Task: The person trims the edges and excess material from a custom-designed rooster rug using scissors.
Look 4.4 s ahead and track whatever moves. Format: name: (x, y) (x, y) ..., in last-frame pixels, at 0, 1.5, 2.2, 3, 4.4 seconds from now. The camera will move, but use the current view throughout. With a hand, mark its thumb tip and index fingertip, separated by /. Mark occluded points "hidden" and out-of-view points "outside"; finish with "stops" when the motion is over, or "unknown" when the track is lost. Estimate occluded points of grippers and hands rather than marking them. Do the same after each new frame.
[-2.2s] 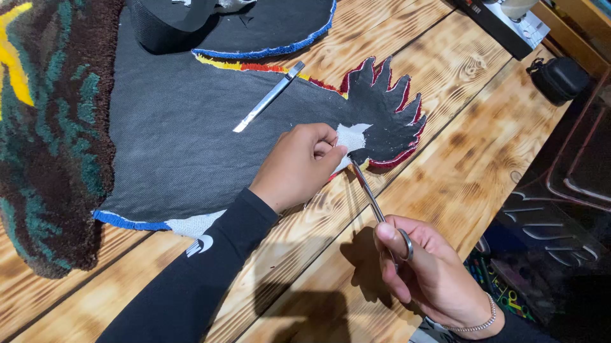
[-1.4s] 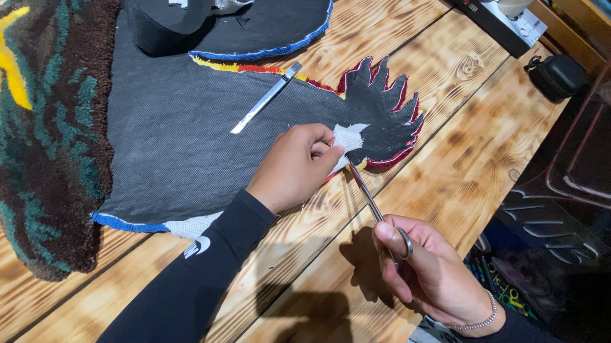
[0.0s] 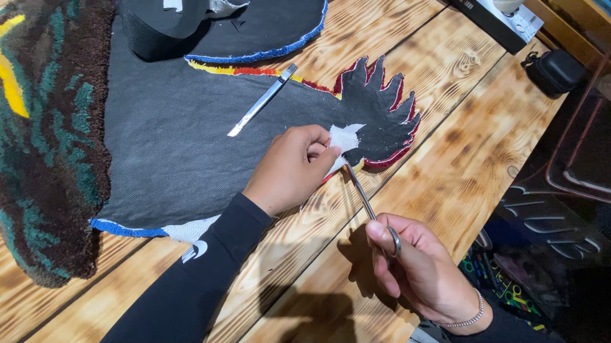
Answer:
metal scissors: (368, 207) (366, 212) (363, 212) (369, 214) (370, 229)
white mesh strip of excess rug fabric: (342, 140) (337, 141) (338, 144) (330, 143) (337, 185)
left hand: (339, 150)/(332, 155) (334, 150)/(326, 155) (335, 153)/(325, 156) (327, 152)/(318, 160) (319, 191)/(311, 188)
right hand: (375, 226)/(376, 248) (374, 230)/(375, 252) (366, 230)/(362, 250) (379, 228)/(379, 254) (378, 245)/(378, 260)

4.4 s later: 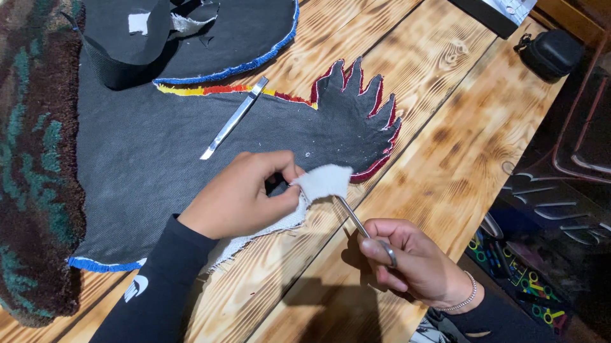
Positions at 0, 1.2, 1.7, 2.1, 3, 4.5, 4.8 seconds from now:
metal scissors: (359, 225) (367, 212) (362, 209) (361, 206) (381, 170) (319, 165) (312, 166)
white mesh strip of excess rug fabric: (317, 184) (323, 219) (310, 214) (307, 213) (329, 211) (296, 231) (294, 230)
left hand: (298, 193)/(290, 189) (310, 222)/(297, 215) (296, 213)/(292, 201) (293, 212)/(290, 204) (327, 216)/(301, 170) (283, 227)/(272, 211) (275, 224)/(267, 212)
right hand: (368, 241)/(369, 256) (381, 232)/(393, 247) (377, 228)/(383, 244) (376, 223)/(382, 236) (396, 202)/(409, 207) (360, 153)/(330, 147) (359, 152)/(337, 139)

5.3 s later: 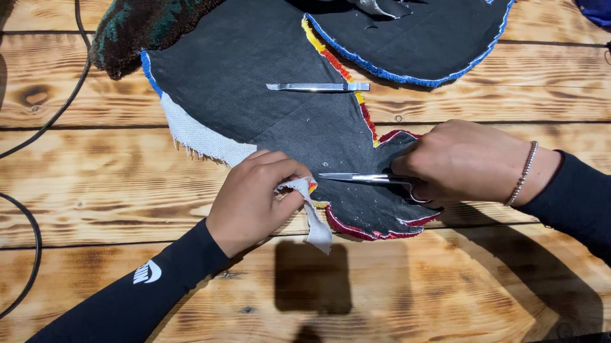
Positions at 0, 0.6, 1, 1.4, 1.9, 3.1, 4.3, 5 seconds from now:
white mesh strip of excess rug fabric: (312, 212) (310, 210) (311, 210) (309, 207) (297, 203) (293, 196) (308, 150) (319, 133)
left hand: (302, 190)/(305, 182) (303, 186)/(304, 183) (299, 186)/(305, 184) (297, 185)/(303, 181) (299, 184)/(303, 180) (300, 181)/(307, 176) (305, 154)/(296, 160) (314, 148)/(307, 154)
right hand: (418, 195)/(412, 174) (415, 199)/(409, 186) (407, 196)/(406, 179) (410, 180)/(409, 175) (411, 197)/(407, 184) (409, 197)/(402, 190) (404, 193)/(404, 179) (396, 205)/(408, 190)

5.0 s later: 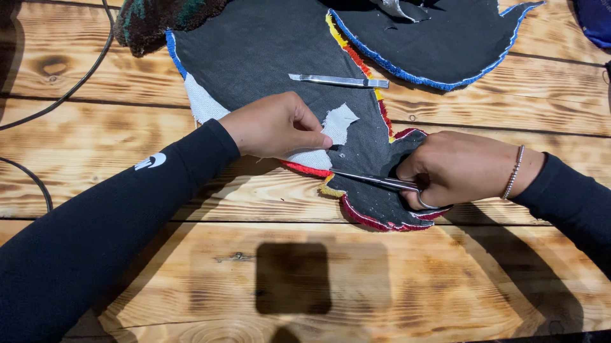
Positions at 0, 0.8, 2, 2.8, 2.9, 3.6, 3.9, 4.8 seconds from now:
white mesh strip of excess rug fabric: (334, 129) (343, 143) (342, 138) stops
left hand: (329, 143)/(321, 149) (335, 166)/(323, 158) (335, 161)/(328, 155) (337, 162)/(328, 158) (337, 161)/(329, 158) (336, 162)/(331, 158) (336, 162)/(330, 160) (332, 159)/(326, 155)

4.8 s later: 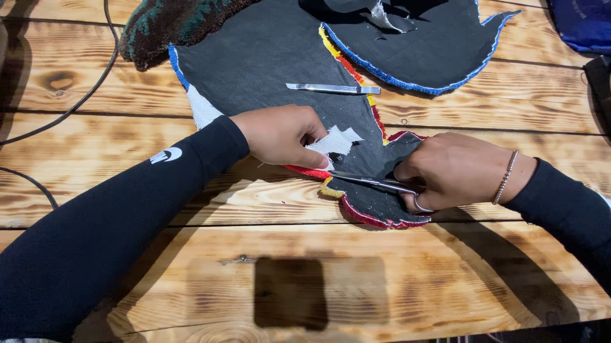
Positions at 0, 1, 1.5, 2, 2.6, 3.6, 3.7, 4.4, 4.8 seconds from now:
left hand: (326, 166)/(320, 162) (327, 165)/(311, 163) (328, 164)/(310, 159) (329, 163)/(303, 159) (330, 161)/(306, 158) (324, 163)/(315, 155) stops
right hand: (407, 203)/(414, 190) (408, 193)/(409, 182) (401, 202)/(410, 188) (408, 201)/(406, 188) (397, 205)/(409, 189) (395, 207)/(406, 192) (394, 208)/(404, 192) (400, 206)/(408, 192) (394, 207)/(402, 195)

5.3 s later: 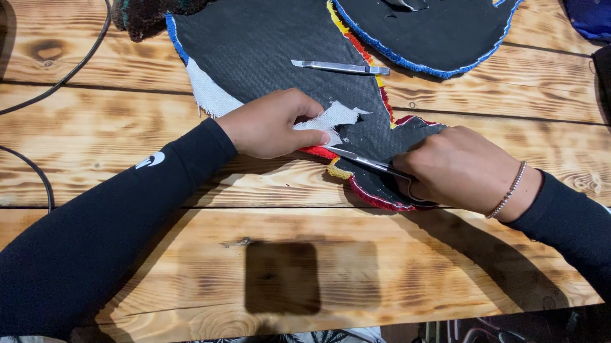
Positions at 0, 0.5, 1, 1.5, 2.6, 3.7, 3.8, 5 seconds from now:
right hand: (407, 186)/(407, 175) (402, 195)/(413, 178) (400, 190)/(409, 178) (402, 189)/(407, 178) (403, 189)/(403, 182) (403, 191)/(407, 187) (397, 193)/(407, 187) (394, 189)/(407, 182)

